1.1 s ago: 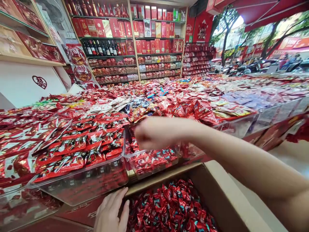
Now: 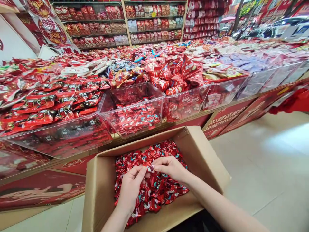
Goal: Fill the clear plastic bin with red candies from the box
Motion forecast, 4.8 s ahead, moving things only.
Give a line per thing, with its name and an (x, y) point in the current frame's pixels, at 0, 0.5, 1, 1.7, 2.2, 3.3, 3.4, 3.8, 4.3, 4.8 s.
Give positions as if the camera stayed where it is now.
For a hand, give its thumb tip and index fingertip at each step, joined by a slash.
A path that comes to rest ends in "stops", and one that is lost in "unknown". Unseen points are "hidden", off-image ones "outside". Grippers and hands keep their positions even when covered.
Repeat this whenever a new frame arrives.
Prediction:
red wrapped candy: (150, 169) (155, 138) hidden hidden hidden hidden hidden hidden hidden hidden
left hand: (147, 168)/(149, 168) (110, 168)/(108, 158) (104, 163)/(98, 153) stops
right hand: (155, 168)/(153, 169) (156, 143)/(152, 137) (126, 108)/(126, 109) (125, 115)/(126, 115) (127, 123)/(128, 122) (132, 128)/(131, 128) (131, 129)/(132, 129) (126, 130)/(125, 126) (122, 118)/(123, 119) (137, 120)/(138, 117)

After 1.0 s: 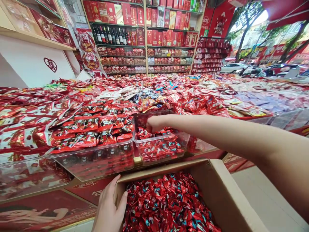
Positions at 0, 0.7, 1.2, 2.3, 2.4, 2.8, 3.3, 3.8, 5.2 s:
right hand: (153, 132)/(151, 132) (150, 138)/(149, 138) (153, 147)/(151, 145) (160, 155)/(156, 153) (159, 156)/(157, 154) (153, 155)/(149, 149) (149, 142)/(147, 142) (162, 145)/(160, 141) unknown

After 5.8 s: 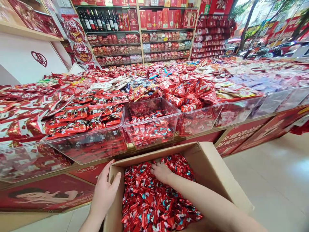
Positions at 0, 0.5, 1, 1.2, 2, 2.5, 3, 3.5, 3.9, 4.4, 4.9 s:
red wrapped candy: hidden (149, 175) (144, 170) (143, 166) hidden hidden hidden hidden hidden hidden hidden
left hand: (118, 172)/(112, 159) (147, 180)/(145, 169) (145, 174)/(147, 171) (133, 173)/(135, 164) (121, 169)/(124, 164) stops
right hand: (154, 172)/(152, 173) (150, 183)/(152, 178) (151, 191)/(143, 178) (155, 177)/(145, 173) (144, 132)/(144, 128) (148, 128)/(148, 127) (149, 133)/(149, 128) (146, 139)/(146, 136) (143, 140)/(144, 138) (137, 142)/(141, 137) (132, 139)/(136, 139)

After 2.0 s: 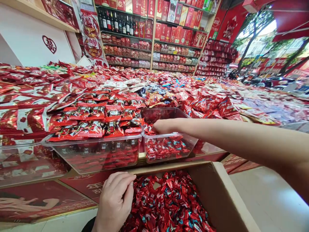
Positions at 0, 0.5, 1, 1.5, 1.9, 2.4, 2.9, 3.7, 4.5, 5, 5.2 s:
red wrapped candy: hidden hidden hidden hidden hidden hidden hidden hidden hidden (166, 200) (169, 211)
left hand: (130, 185)/(136, 178) (130, 186)/(135, 180) (130, 185)/(136, 179) (130, 185)/(135, 179) (130, 185)/(135, 178) (131, 184)/(135, 178) (131, 184)/(135, 178) (131, 182)/(136, 177) (135, 182)/(140, 178) (164, 197)/(163, 190) (168, 201)/(167, 207)
right hand: (159, 141)/(158, 136) (163, 138)/(161, 136) (165, 144)/(162, 137) (164, 151)/(159, 146) (161, 153)/(158, 149) (154, 154)/(156, 147) (149, 149)/(150, 148) (153, 137)/(155, 136) unknown

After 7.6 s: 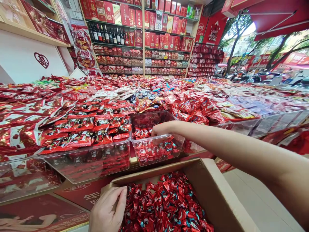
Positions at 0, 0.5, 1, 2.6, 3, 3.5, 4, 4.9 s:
red wrapped candy: hidden hidden hidden (168, 199) (156, 129) hidden hidden hidden
right hand: (157, 145)/(155, 145) (174, 221)/(170, 210) (180, 201)/(181, 203) (180, 206)/(177, 204) (158, 131)/(158, 131) (157, 136)/(160, 140) (155, 136)/(157, 136) (155, 137)/(153, 136)

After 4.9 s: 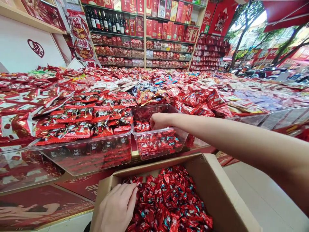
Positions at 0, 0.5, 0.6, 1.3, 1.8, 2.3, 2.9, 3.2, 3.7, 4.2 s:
red and teal wrapped candy: hidden hidden hidden (165, 203) (167, 224) hidden hidden hidden hidden hidden
left hand: (135, 192)/(137, 187) (135, 191)/(137, 187) (136, 191)/(137, 187) (166, 202)/(166, 200) (166, 218)/(167, 215) outside outside outside (161, 210)/(163, 212) (156, 202)/(155, 214)
right hand: (156, 130)/(154, 130) outside/(165, 225) outside/(165, 217) (170, 219)/(167, 203) outside/(171, 231) (171, 222)/(167, 217) (179, 195)/(176, 189) (161, 205)/(161, 195) (159, 229)/(161, 217) outside/(156, 223)

